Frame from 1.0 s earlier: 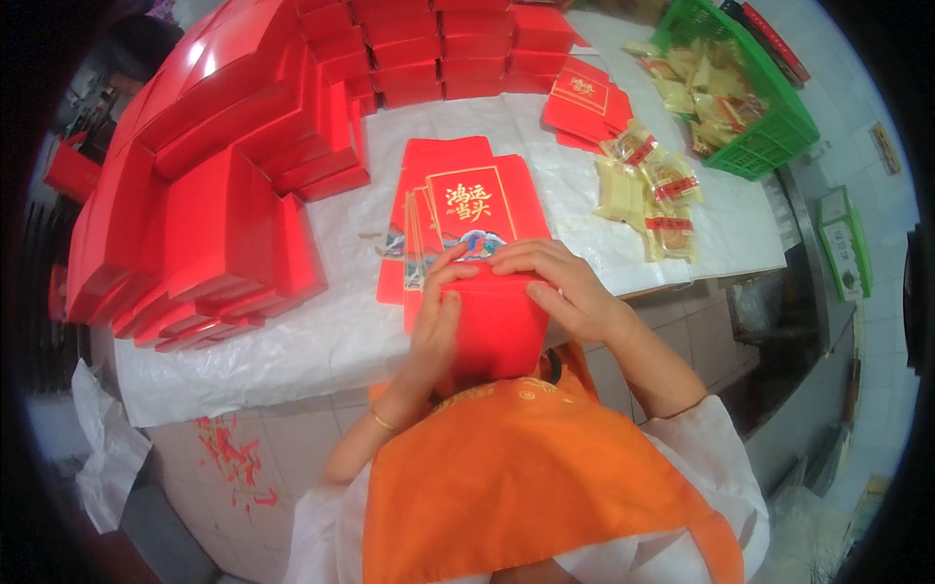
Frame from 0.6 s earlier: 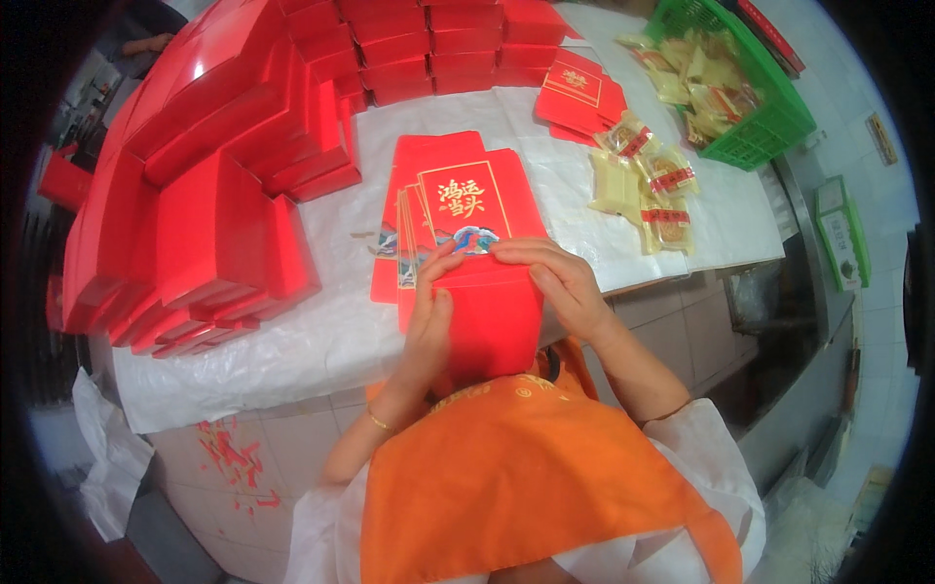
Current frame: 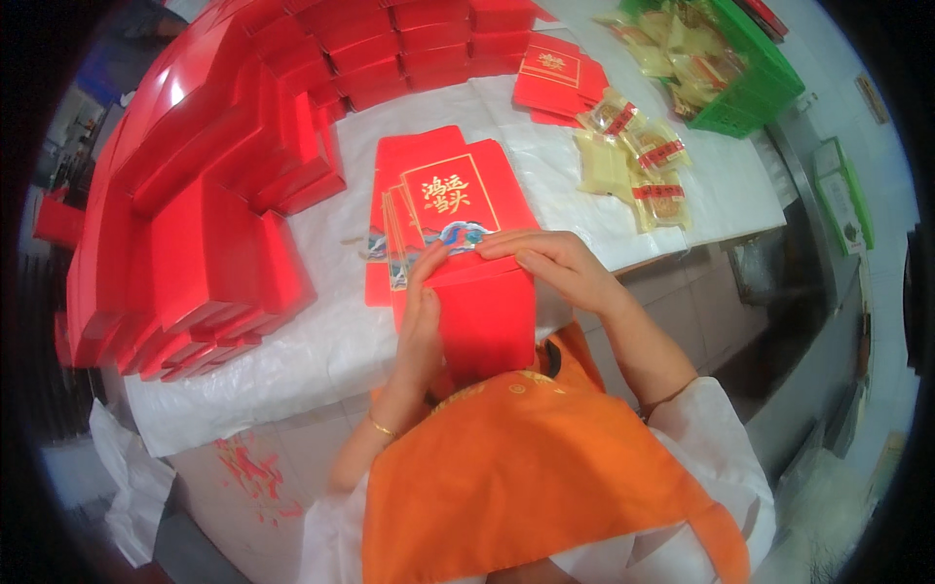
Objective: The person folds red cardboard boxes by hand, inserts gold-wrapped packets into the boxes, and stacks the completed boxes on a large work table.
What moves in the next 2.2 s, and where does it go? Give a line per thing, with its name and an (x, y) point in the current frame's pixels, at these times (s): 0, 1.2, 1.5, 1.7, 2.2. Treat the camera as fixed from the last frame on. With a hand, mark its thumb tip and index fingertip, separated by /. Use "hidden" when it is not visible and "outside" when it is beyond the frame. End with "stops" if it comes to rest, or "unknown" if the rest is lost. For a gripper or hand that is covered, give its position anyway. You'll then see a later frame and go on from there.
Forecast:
red cardboard box: (484, 315) (491, 327) (489, 339) (492, 344) (498, 350)
left hand: (428, 284)/(442, 251) (432, 298)/(446, 255) (432, 310)/(441, 265) (436, 316)/(445, 273) (444, 331)/(451, 298)
right hand: (519, 257)/(490, 255) (536, 276)/(497, 264) (536, 297)/(494, 282) (540, 304)/(496, 288) (550, 310)/(508, 287)

